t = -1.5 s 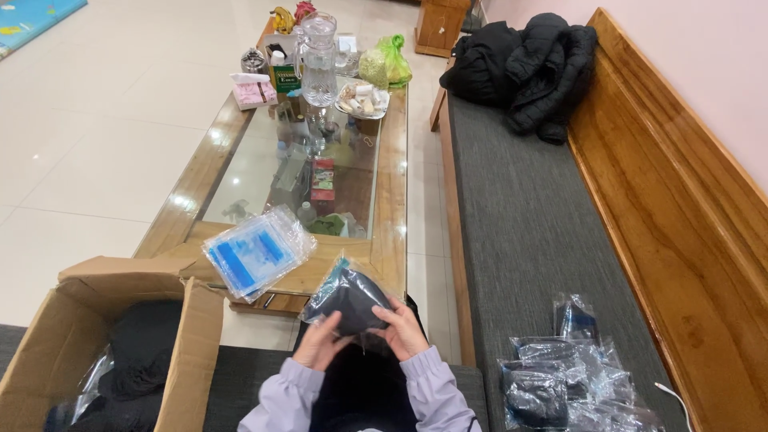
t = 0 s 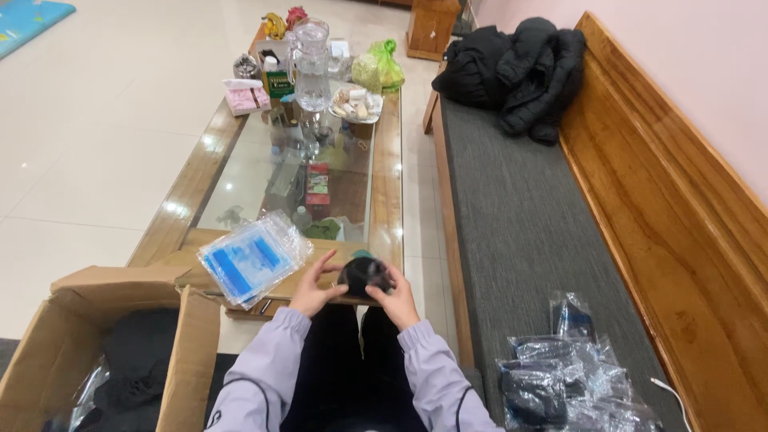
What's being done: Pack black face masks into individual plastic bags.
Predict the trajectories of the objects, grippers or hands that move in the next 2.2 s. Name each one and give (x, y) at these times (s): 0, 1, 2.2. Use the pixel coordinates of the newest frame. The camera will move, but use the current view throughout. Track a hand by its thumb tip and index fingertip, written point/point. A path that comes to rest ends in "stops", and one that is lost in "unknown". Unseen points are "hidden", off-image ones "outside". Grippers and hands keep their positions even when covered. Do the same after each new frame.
black face mask in a clear plastic bag: (364, 276) (460, 288) (541, 321)
left hand: (349, 290)/(336, 250) (349, 327)/(348, 315) (346, 354)/(348, 337)
right hand: (362, 288)/(376, 258) (456, 293)/(465, 290) (419, 328)/(414, 322)

